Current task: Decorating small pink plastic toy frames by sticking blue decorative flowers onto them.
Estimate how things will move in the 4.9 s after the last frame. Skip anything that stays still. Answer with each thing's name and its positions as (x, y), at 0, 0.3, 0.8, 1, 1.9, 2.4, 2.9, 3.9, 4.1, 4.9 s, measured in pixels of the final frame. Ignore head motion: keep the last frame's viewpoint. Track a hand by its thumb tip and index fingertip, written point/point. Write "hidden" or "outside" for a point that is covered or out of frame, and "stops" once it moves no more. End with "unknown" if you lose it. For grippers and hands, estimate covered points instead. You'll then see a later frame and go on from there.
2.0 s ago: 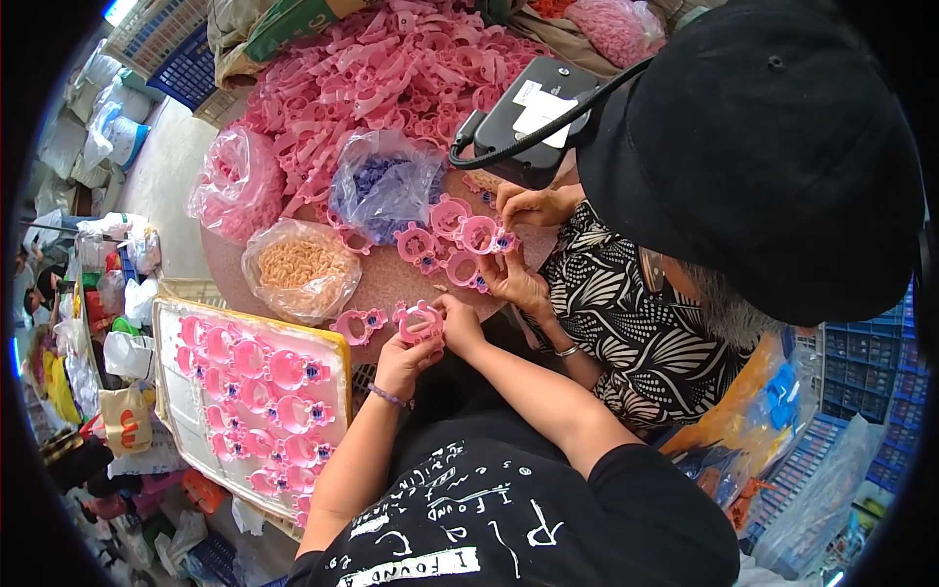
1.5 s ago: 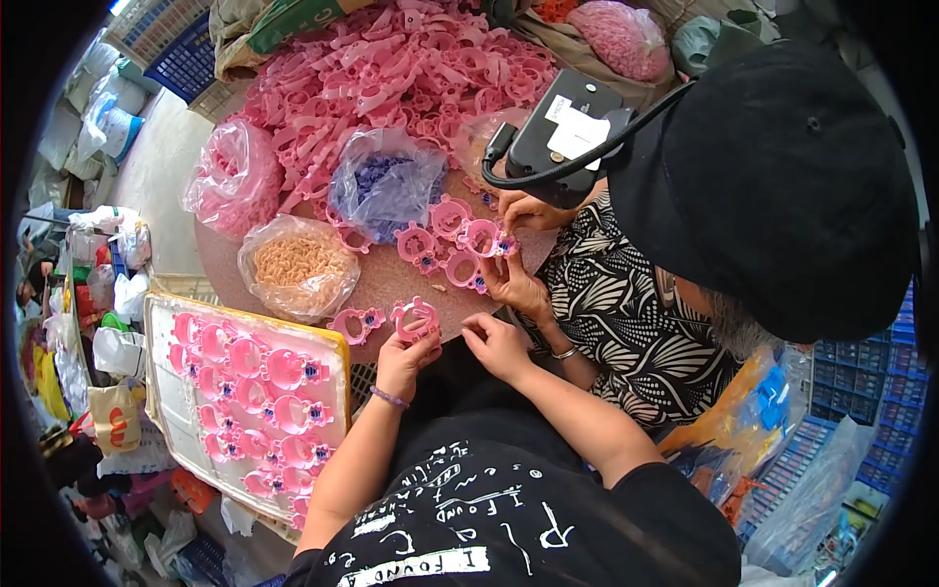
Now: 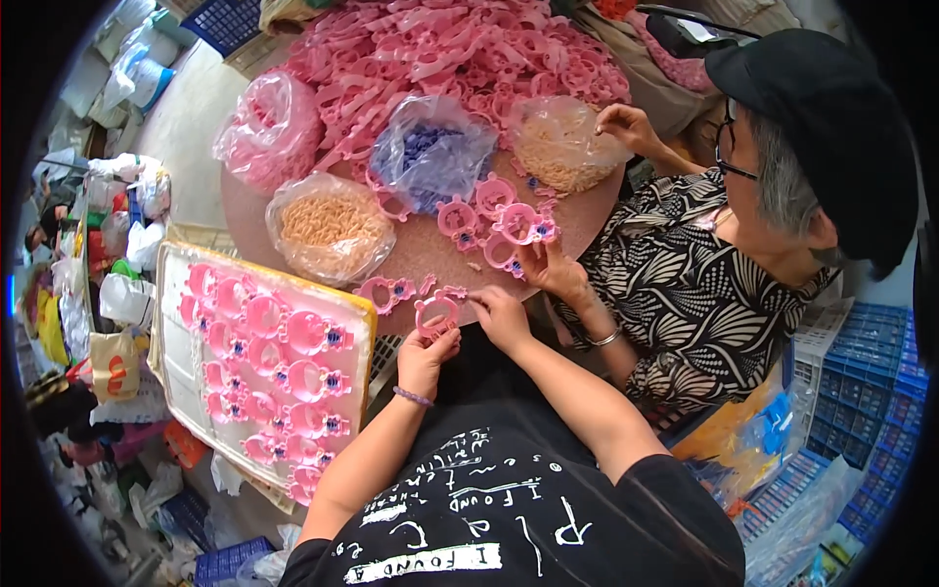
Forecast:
pink plastic toy frame: (436, 314) (446, 328) (451, 377) (453, 380) (459, 383) (452, 371) (457, 381) (403, 341) (387, 354) (192, 434)
small pink plastic piece: (456, 293) (453, 279) (434, 358) (438, 364) hidden hidden hidden hidden hidden hidden
small pink plastic piece: (427, 285) (427, 285) (427, 285) (427, 285) (426, 286) (432, 297) (443, 343) hidden hidden hidden
left hand: (453, 331)/(448, 319) (444, 343)/(432, 319) (438, 357)/(409, 321) (442, 362)/(418, 318) (445, 382)/(443, 356) (425, 367)/(425, 335) (427, 369)/(434, 339) (425, 374)/(420, 353) (415, 388)/(413, 365) (208, 433)/(208, 429)
right hand: (475, 303)/(476, 298) (457, 284)/(462, 281) (453, 367)/(447, 356) (459, 377)/(452, 368) (433, 284)/(432, 277) (442, 301)/(439, 290) (458, 352)/(451, 338) (449, 339)/(433, 322) (411, 353)/(401, 328) (375, 433)/(359, 409)

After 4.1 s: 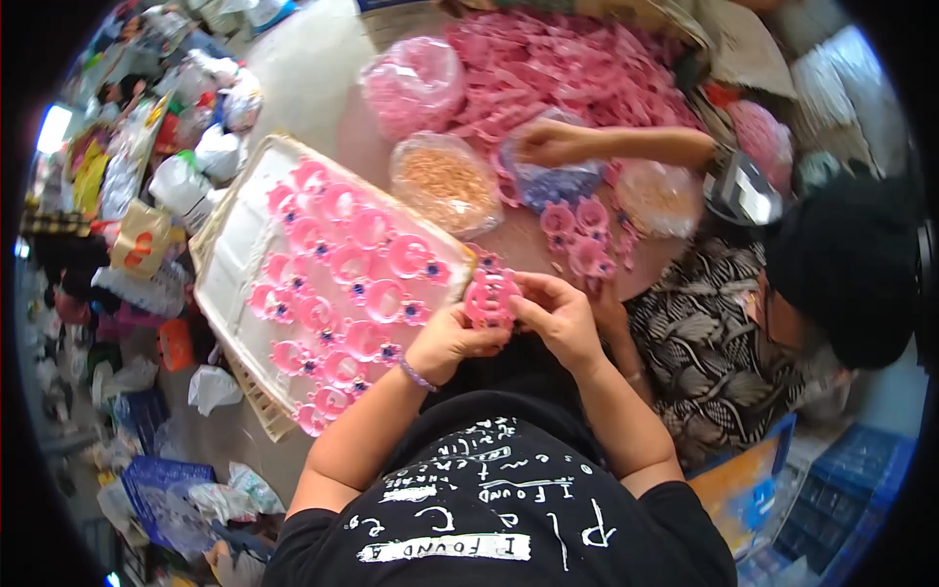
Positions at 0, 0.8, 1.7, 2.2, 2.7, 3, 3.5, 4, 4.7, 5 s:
pink plastic toy frame: (490, 296) (225, 309) (267, 338) (257, 337) stops
pink plastic toy frame: (587, 257) (587, 257) (587, 257) (587, 257) (587, 257) (587, 257) (587, 257) (587, 257) (587, 257) (623, 232)
left hand: (505, 334)/(506, 316) (241, 318)/(242, 314) (278, 345)/(268, 338) (263, 297)/(245, 281) (293, 326)/(280, 302) (358, 363)/(354, 333) (477, 358)/(487, 330) (506, 340)/(514, 312) (580, 274)/(570, 248) (598, 245)/(579, 225)
right hand: (518, 300)/(512, 278) (443, 367)/(435, 341) (416, 381)/(403, 357) (433, 375)/(423, 351) (457, 368)/(452, 347) (464, 372)/(462, 353) (533, 366)/(534, 348) (551, 349)/(551, 332) (642, 269)/(644, 266) (633, 254)/(636, 249)

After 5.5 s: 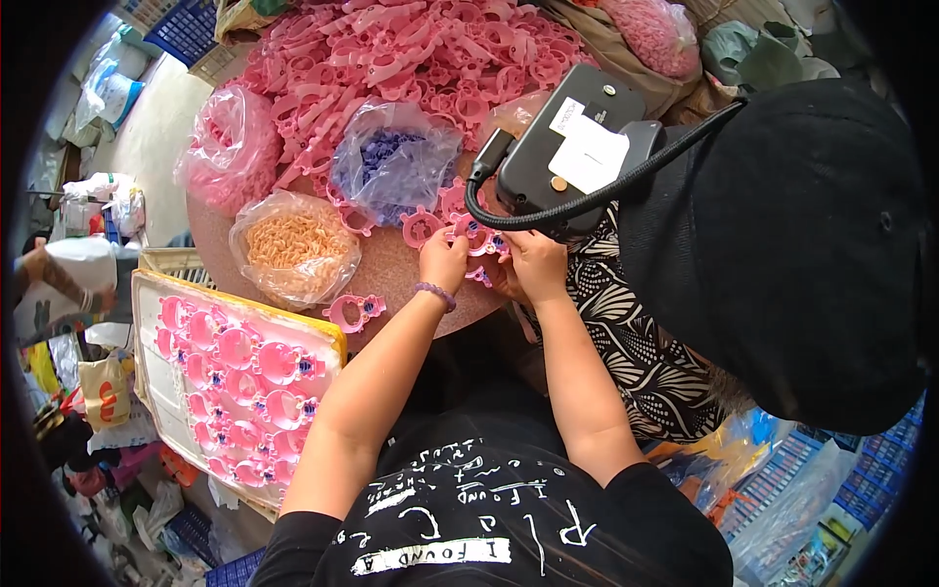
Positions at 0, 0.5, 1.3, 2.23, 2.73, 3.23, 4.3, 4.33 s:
left hand: (460, 237)/(460, 230) (458, 240)/(459, 231) (457, 237)/(457, 229) (458, 236)/(450, 223) (475, 258)/(480, 246) (471, 262)/(474, 252) (476, 281)/(481, 272) (478, 283)/(482, 274)
right hand: (503, 233)/(501, 226) (497, 240)/(493, 231) (493, 241)/(492, 234) (499, 253)/(495, 245) (498, 259)/(496, 248) (499, 279)/(498, 269) (493, 286)/(493, 274) (493, 287)/(493, 275)

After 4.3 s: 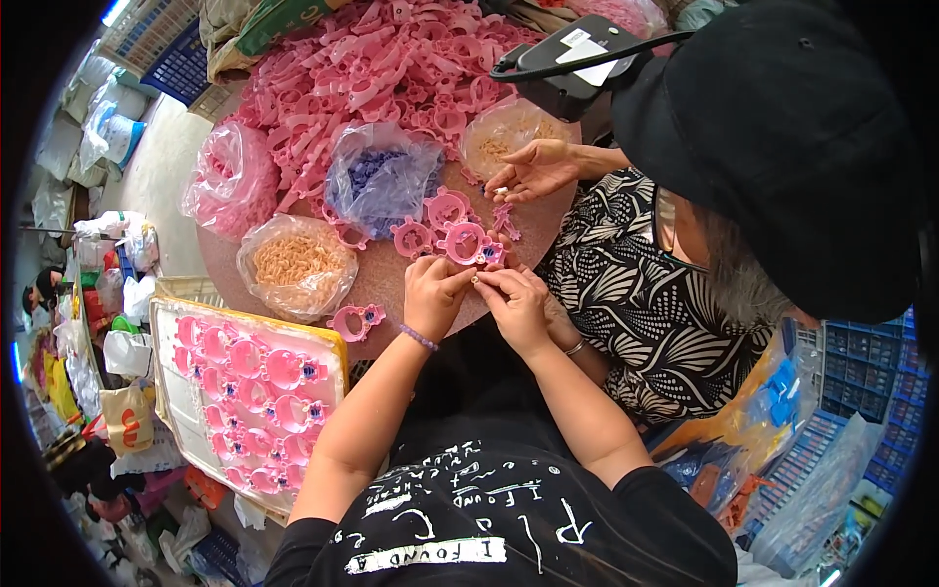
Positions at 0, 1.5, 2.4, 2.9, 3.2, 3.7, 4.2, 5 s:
pink plastic toy frame: (467, 244) (465, 245) (459, 238) (441, 239) (448, 242) (429, 245) stops
left hand: (469, 284)/(472, 274) (461, 264)/(447, 250) (464, 253)/(470, 241) (449, 265)/(447, 243) (447, 267)/(441, 244) (432, 262)/(424, 251) (433, 267)/(429, 257) (435, 269)/(434, 256)
right hand: (482, 286)/(481, 274) (506, 264)/(505, 256) (471, 272)/(470, 265) (456, 265)/(454, 256) (443, 271)/(444, 264) (442, 256)/(447, 266) (446, 260)/(445, 256) (459, 315)/(457, 310)

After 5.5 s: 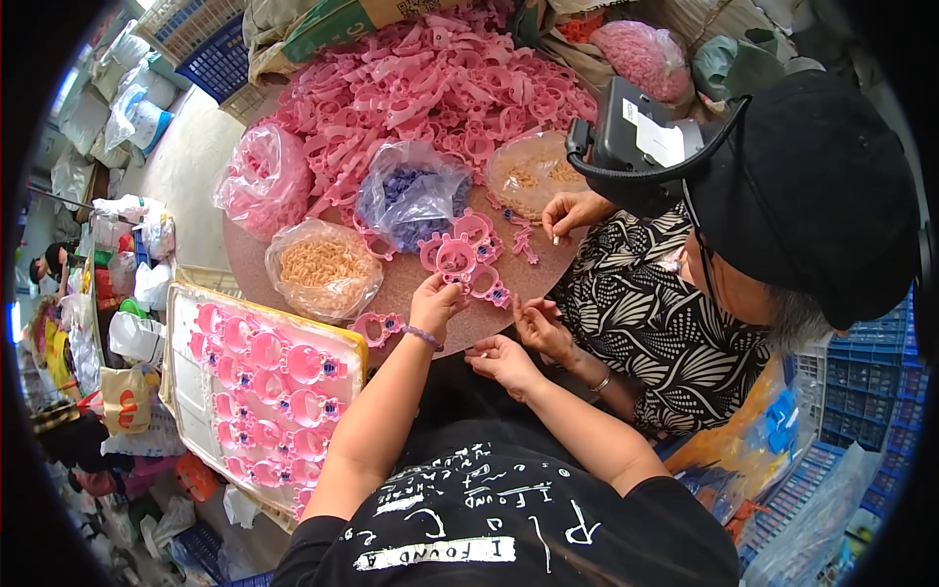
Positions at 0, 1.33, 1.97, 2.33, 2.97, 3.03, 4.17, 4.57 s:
pink plastic toy frame: (455, 260) (485, 268) (460, 298) (451, 310) (464, 257) (471, 256) (493, 278) (492, 265)
left hand: (459, 284)/(459, 270) (486, 292)/(485, 282) (459, 301)/(463, 293) (473, 329)/(485, 317) (473, 282)/(472, 269) (478, 281)/(477, 269) (481, 303)/(486, 295) (481, 292)/(484, 280)
right hand: (472, 359)/(472, 348) (501, 291)/(504, 288) (383, 238)/(381, 231) (342, 271)/(342, 272) (490, 271)/(486, 265) (498, 269)/(494, 267) (491, 302)/(484, 294) (480, 286)/(482, 283)

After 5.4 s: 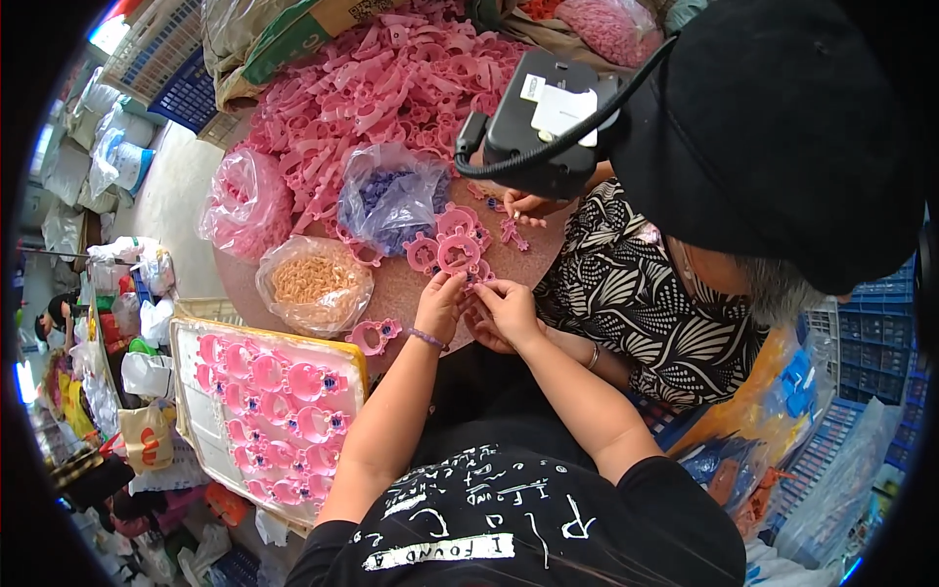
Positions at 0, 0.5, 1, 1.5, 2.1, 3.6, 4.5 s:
pink plastic toy frame: (459, 255) (459, 251) (472, 242) (495, 270) (495, 270) (495, 270) (381, 385)
left hand: (462, 277)/(463, 266) (462, 271)/(466, 262) (483, 275)/(479, 254) (453, 316)/(449, 299) (461, 398)/(462, 379) (460, 411)/(464, 394) (408, 498)/(410, 477)
right hand: (477, 286)/(472, 293) (479, 282)/(476, 285) (492, 271)/(488, 275) (518, 292)/(519, 281) (473, 383)/(470, 378) (466, 385)/(465, 376) (444, 378)/(443, 369)

